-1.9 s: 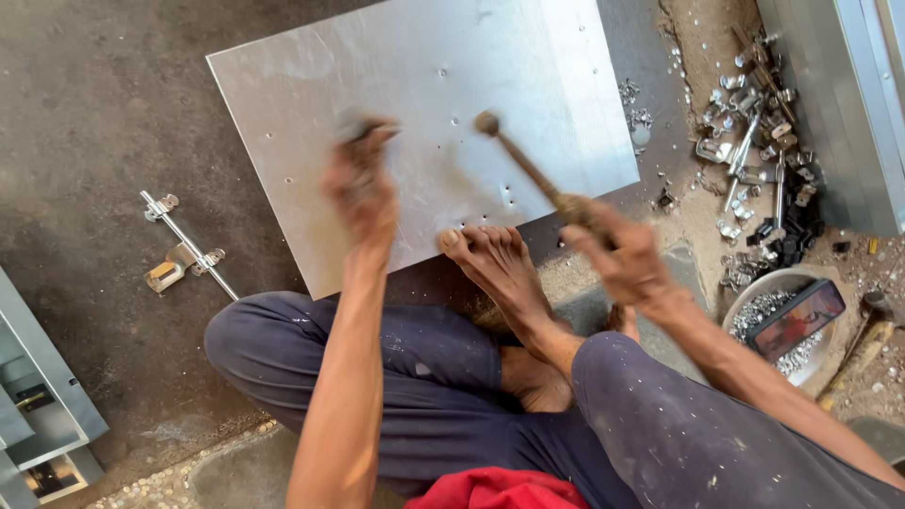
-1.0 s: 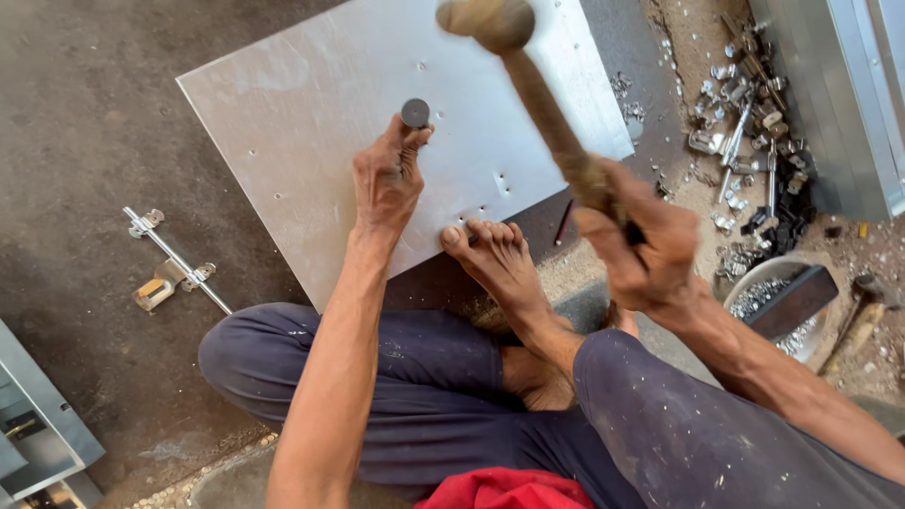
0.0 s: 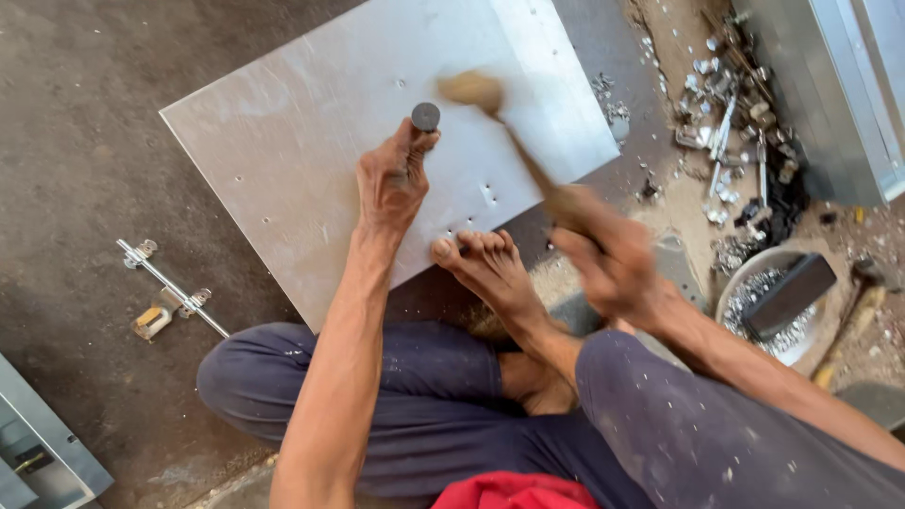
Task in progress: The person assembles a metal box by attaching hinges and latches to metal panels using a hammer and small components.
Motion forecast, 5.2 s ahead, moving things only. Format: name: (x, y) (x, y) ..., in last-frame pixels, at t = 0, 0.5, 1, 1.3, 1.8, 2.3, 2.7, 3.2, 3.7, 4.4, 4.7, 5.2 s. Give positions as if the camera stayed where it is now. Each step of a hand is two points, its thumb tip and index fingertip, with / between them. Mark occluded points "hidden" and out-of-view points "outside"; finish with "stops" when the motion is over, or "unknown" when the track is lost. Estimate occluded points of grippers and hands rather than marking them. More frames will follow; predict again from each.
wooden-handled ball-peen hammer: (537, 170) (636, 289) (586, 306) (549, 319) stops
round-headed steel punch: (424, 123) (368, 216) (405, 291) (425, 332) stops
sliding latch bolt with tab: (172, 288) (172, 288) (172, 288) (172, 288) (153, 299) (176, 298) (177, 310) (166, 355) (181, 360) stops
small steel latch bracket: (194, 303) (194, 303) (194, 303) (194, 303) (179, 312) (185, 334) (180, 351) (160, 415) (385, 269) (405, 248) (410, 248) (426, 257)
left hand: (428, 135)/(424, 126) (383, 221)/(387, 228) (208, 251)/(157, 239) (179, 288)/(87, 292) (179, 307)/(152, 300) (188, 335)/(139, 314) (165, 344)/(126, 325) (144, 431)/(115, 410) (397, 276)/(386, 252) (410, 269)/(409, 249) (424, 278)/(410, 249) (420, 274)/(419, 257)
right hand: (570, 233)/(565, 216) (650, 323)/(658, 286) (542, 212)/(537, 202) (590, 203)/(580, 187) (610, 142)/(613, 136) (595, 144)/(592, 136) (531, 191)/(529, 181) (407, 265)/(404, 252) (413, 262)/(410, 250) (430, 268)/(429, 253) (435, 267)/(430, 257) (456, 246)/(446, 235)

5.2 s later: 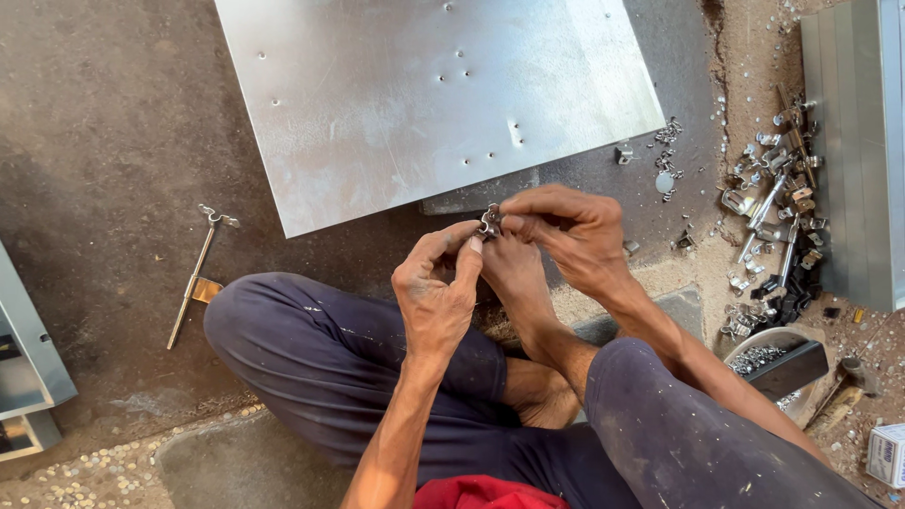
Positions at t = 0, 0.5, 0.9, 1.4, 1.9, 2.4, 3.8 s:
shallow sheet-metal box lid: (436, 68) (436, 68) (436, 68) (440, 67) outside (438, 76) (413, 67)
small steel latch bracket: (489, 222) (496, 166) (475, 144) (468, 156) hidden hidden hidden
left hand: (474, 240)/(477, 224) (471, 170)/(471, 161) (460, 148)/(454, 144) (380, 212)/(387, 209) (534, 168)/(551, 148) (484, 156)/(491, 163) (476, 194)/(470, 197)
right hand: (515, 223)/(509, 208) (519, 161)/(520, 151) (496, 143)/(490, 123) (463, 211)/(463, 157) (575, 38)/(612, 22) (534, 140)/(507, 149) (599, 145)/(603, 143)

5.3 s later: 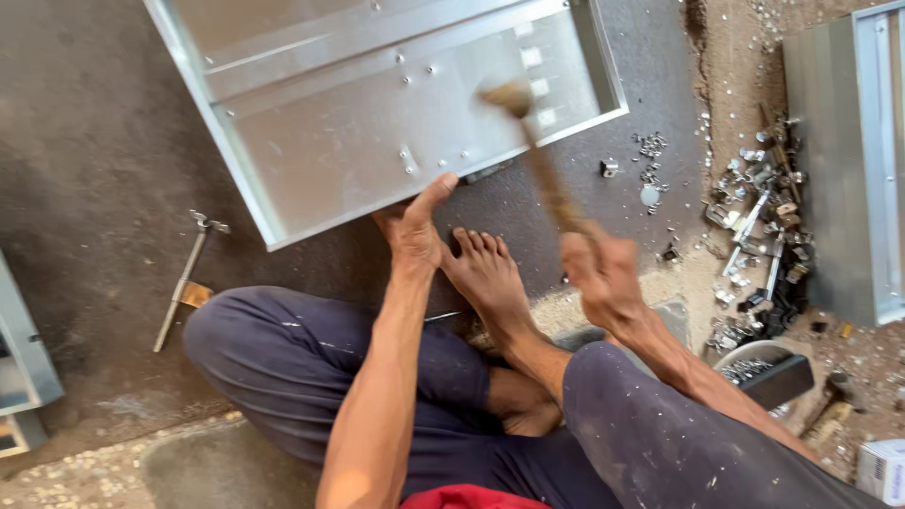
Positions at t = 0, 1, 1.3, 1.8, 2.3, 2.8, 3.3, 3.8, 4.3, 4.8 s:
shallow sheet-metal box lid: (385, 71) (425, 14) (428, 17) (454, 39) (443, 27) (438, 11) outside stops
wooden-handled ball-peen hammer: (552, 184) outside (611, 61) (573, 154) (556, 174) (599, 198) (699, 212) stops
small steel latch bracket: (609, 167) (609, 167) (609, 167) (609, 167) (609, 167) (609, 167) (624, 166) (592, 170) (569, 164) (580, 169)
left hand: (451, 178)/(399, 145) (458, 136)/(458, 142) (467, 155)/(435, 132) (464, 160)/(418, 128) (451, 165)/(414, 134) (441, 156)/(419, 144) (624, 161)/(632, 158) (584, 181)/(579, 174) (556, 179)/(556, 170) (560, 187)/(560, 181)
right hand: (575, 244)/(559, 238) (534, 108)/(566, 91) (591, 156)/(586, 177) (572, 226)/(577, 253) (578, 239)/(574, 264) (558, 268)/(563, 262) (660, 184)/(687, 162) (652, 146)/(658, 138) (617, 161)/(617, 161) (581, 193)/(588, 177)

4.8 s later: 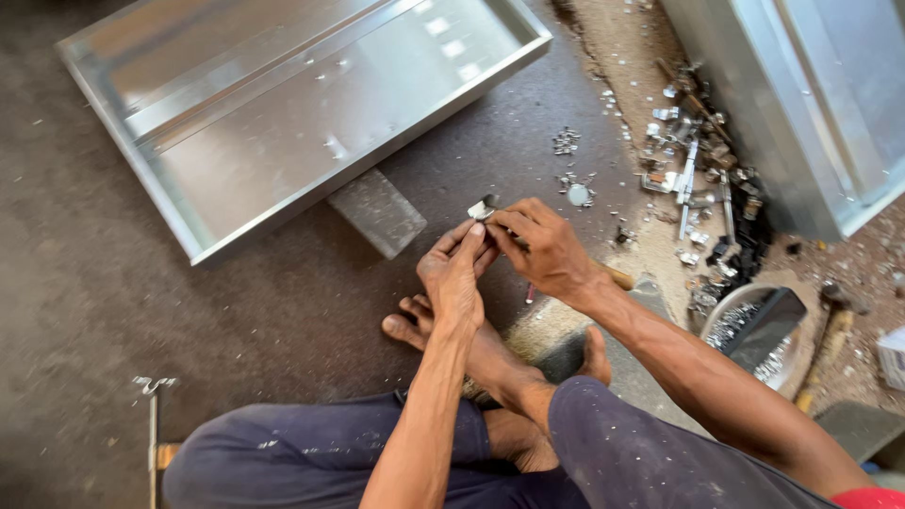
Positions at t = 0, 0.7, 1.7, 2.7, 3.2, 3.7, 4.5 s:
shallow sheet-metal box lid: (300, 73) (300, 73) (300, 73) (300, 73) (189, 80) (259, 116) (343, 158)
small steel latch bracket: (481, 212) (658, 218) (574, 198) (527, 231) (291, 124) (184, 44) hidden
left hand: (474, 228)/(474, 220) (641, 226)/(639, 204) (551, 220)/(548, 210) (466, 216)/(463, 200) (165, 23)/outside unknown
right hand: (492, 233)/(492, 216) (658, 232)/(659, 223) (565, 220)/(564, 215) (533, 227)/(521, 209) (333, 127)/(328, 103) (213, 46)/(213, 16) (387, 208)/(396, 215)

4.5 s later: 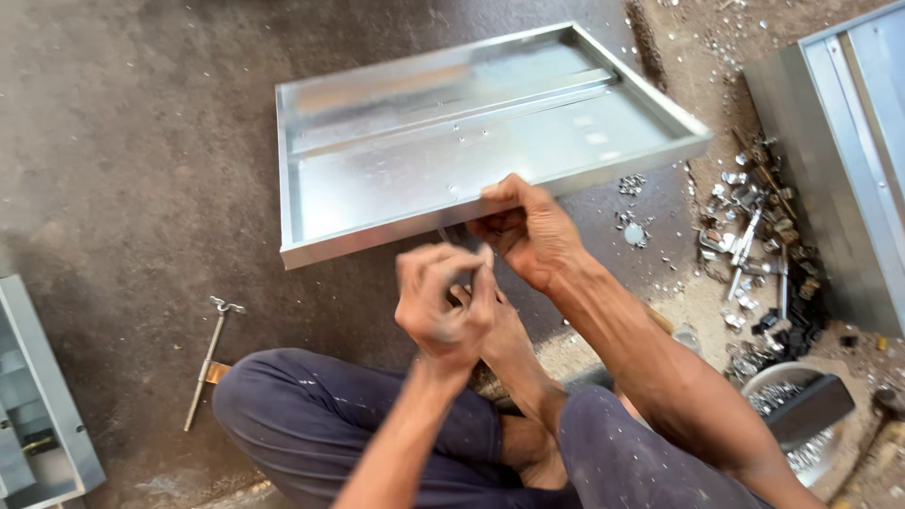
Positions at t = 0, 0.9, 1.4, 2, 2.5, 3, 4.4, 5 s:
shallow sheet-metal box lid: (467, 141) (422, 157) (433, 154) (439, 160) (426, 153) (435, 155) (448, 122) (461, 131)
wooden-handled ball-peen hammer: (643, 311) (643, 311) (597, 277) (532, 275) (541, 255) (582, 248) (606, 249) (604, 237)
left hand: (481, 244)/(472, 236) (479, 259)/(461, 235) (463, 266)/(431, 241) (476, 265)/(441, 241) (473, 257)/(436, 235) (472, 261)/(435, 237) (433, 216)/(431, 226) (359, 193)/(337, 219)
right hand: (497, 187)/(503, 194) (520, 221)/(541, 208) (639, 326)/(648, 308) (568, 314)/(572, 321) (568, 287)/(576, 309) (535, 284)/(532, 288) (463, 234)/(469, 195) (600, 245)/(623, 218)

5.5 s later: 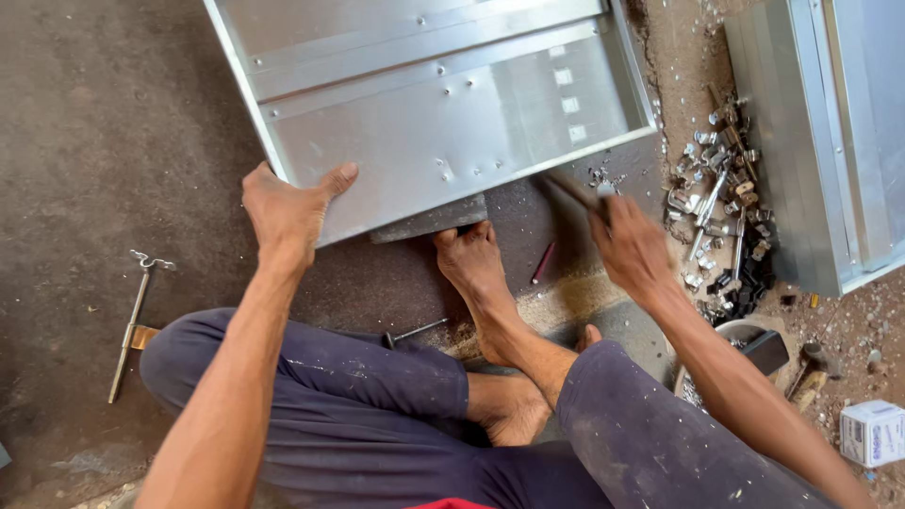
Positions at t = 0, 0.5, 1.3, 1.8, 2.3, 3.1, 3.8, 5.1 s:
shallow sheet-metal box lid: (436, 82) (434, 79) (426, 81) (444, 70) (379, 68) (414, 101) stops
wooden-handled ball-peen hammer: (591, 202) (522, 225) (764, 301) (565, 232) hidden hidden (564, 249) (564, 249)
sliding latch bolt with tab: (130, 332) (130, 332) (130, 332) (130, 332) (130, 332) (113, 309) (183, 289) (387, 83)
left hand: (352, 172)/(317, 163) (358, 171)/(318, 160) (350, 174)/(305, 168) (427, 195)/(392, 170) outside/(216, 17) (150, 275)/(123, 244) (218, 232)/(205, 216) (469, 104)/(468, 94)
right hand: (593, 219)/(607, 211) (553, 276)/(545, 267) (441, 226)/(450, 207) (576, 262)/(587, 259) (506, 172)/(500, 164) (369, 234)/(346, 219) (313, 188)/(295, 162) (619, 166)/(620, 163)

